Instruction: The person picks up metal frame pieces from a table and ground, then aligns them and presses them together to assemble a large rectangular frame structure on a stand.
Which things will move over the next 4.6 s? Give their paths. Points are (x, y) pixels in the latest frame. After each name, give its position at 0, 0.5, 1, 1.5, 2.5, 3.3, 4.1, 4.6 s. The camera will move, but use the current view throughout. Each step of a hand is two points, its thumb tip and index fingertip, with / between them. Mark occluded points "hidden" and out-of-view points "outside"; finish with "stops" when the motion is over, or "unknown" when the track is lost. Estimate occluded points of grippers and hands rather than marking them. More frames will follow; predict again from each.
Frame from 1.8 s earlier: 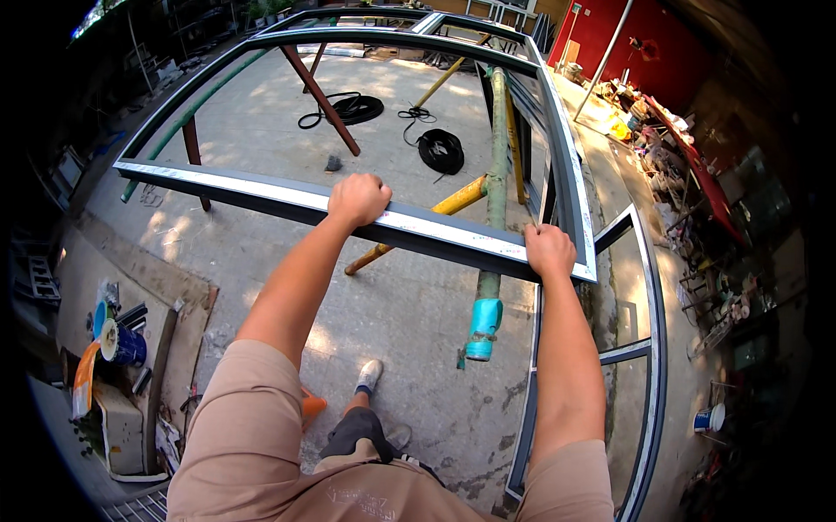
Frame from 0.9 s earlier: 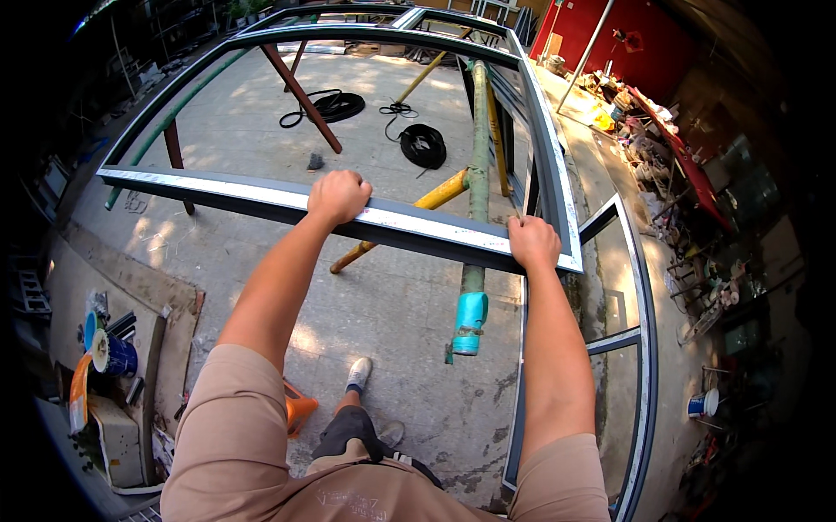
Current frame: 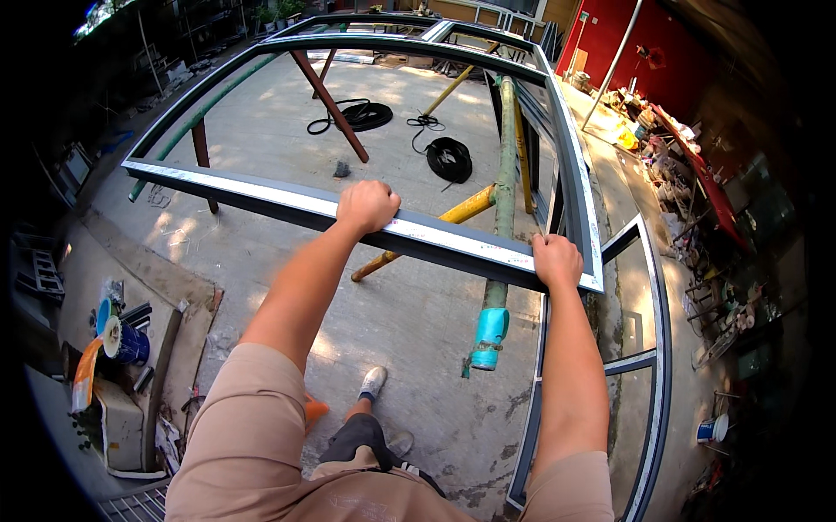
left hand: (392, 198)/(385, 203) (393, 198)/(386, 204) (395, 198)/(388, 203) (400, 198)/(394, 204) (410, 205)/(402, 214) (408, 208)/(402, 217) (405, 208)/(397, 218) (402, 208)/(394, 216)
right hand: (541, 238)/(544, 248) (542, 238)/(546, 249) (542, 237)/(547, 249) (546, 237)/(551, 247) (550, 237)/(562, 241) (552, 244)/(559, 256) (546, 246)/(550, 256) (543, 247)/(548, 259)

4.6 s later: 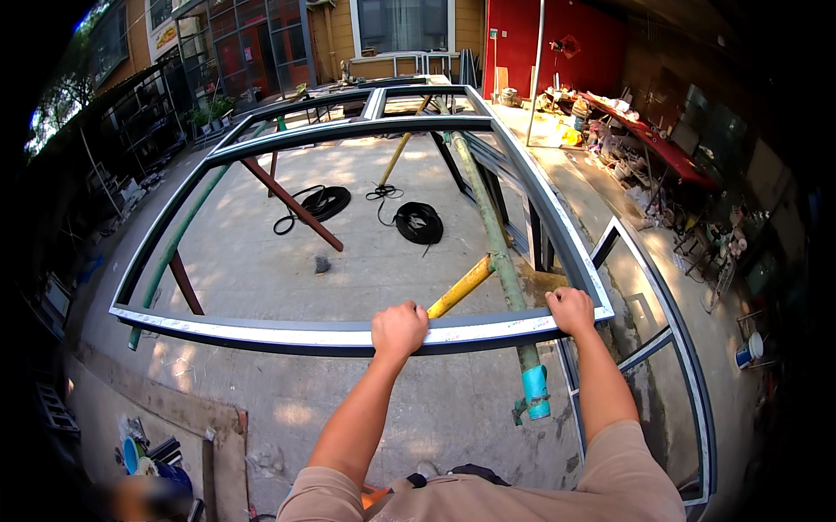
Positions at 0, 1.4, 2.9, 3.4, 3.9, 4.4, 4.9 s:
left hand: (419, 310)/(412, 317) (408, 306)/(399, 311) (386, 305)/(380, 305) stops

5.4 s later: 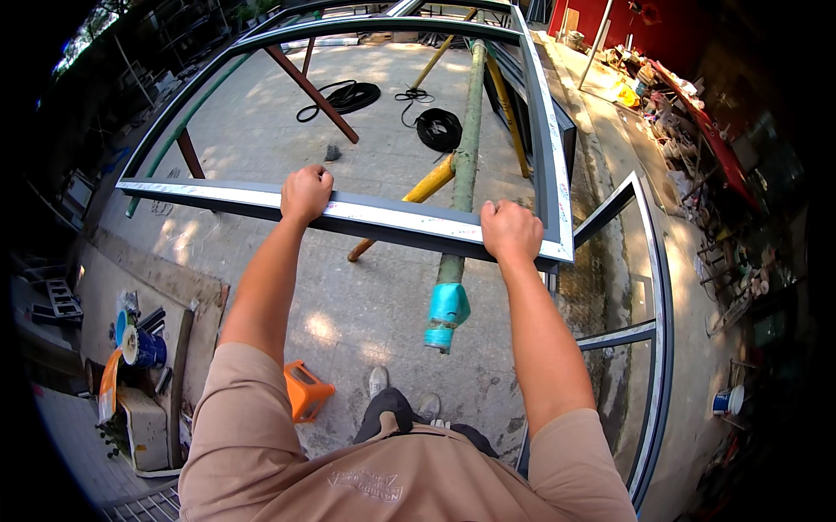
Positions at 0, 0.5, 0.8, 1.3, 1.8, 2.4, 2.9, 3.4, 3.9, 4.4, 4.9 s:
right hand: (492, 205)/(500, 219) (492, 206)/(501, 219) (492, 206)/(500, 218) (492, 206)/(500, 219) (492, 206)/(501, 219) (492, 206)/(501, 218) (492, 206)/(501, 219) (493, 206)/(502, 219) (494, 205)/(503, 218) (504, 204)/(513, 216) (509, 206)/(519, 215)

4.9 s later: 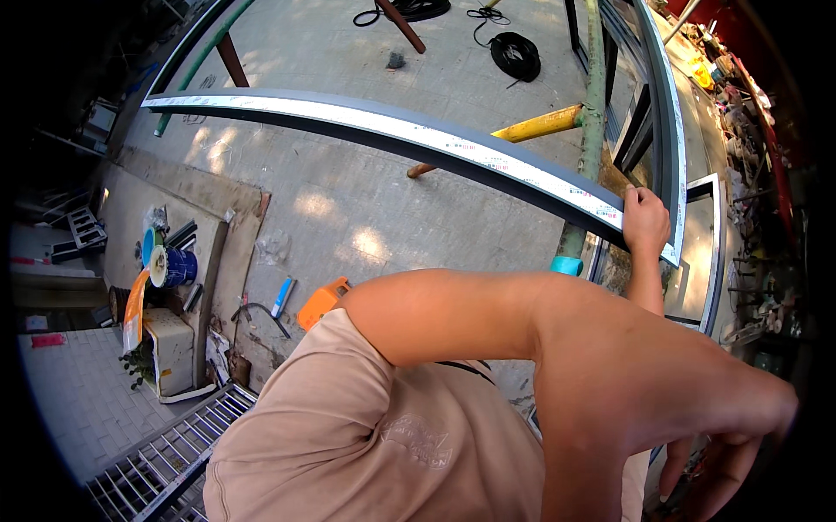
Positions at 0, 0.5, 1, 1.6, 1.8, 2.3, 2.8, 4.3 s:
left hand: outside/(739, 436) outside/(744, 473) outside/(743, 477) outside/(734, 476) outside/(719, 470) (486, 321)/(514, 305) (388, 340)/(394, 329) (452, 305)/(451, 300)
right hand: (632, 188)/(634, 197) (634, 187)/(637, 194) (634, 186)/(637, 193) (634, 185)/(637, 191) (633, 185)/(637, 191) (628, 183)/(630, 192) (625, 187)/(622, 198) (572, 440)/(565, 441)

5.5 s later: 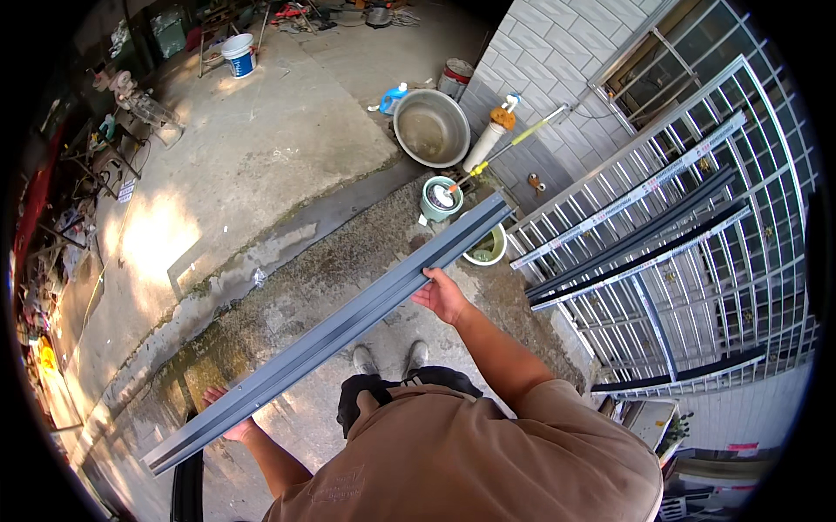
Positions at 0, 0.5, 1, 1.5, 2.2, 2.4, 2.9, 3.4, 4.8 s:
narrow grey two-pane metal window frame: (333, 333) (366, 323) (507, 356) (614, 375) (673, 392) (680, 398) (683, 384) (672, 375) (649, 341)
left hand: (213, 410)/(204, 391) (182, 404)/(176, 396) (206, 336)/(205, 327) (357, 265)/(367, 259) (580, 301)/(593, 303) (613, 308)/(622, 311) (646, 318)/(652, 320) (646, 316)/(650, 315) (626, 377)/(618, 377)
right hand: (428, 270)/(416, 274) (450, 279)/(434, 281) (573, 341)/(553, 339) (637, 381)/(622, 378) (663, 421)/(656, 417) (671, 423)/(664, 419) (677, 418)/(671, 414) (675, 411)/(671, 409) (551, 480)/(543, 477)

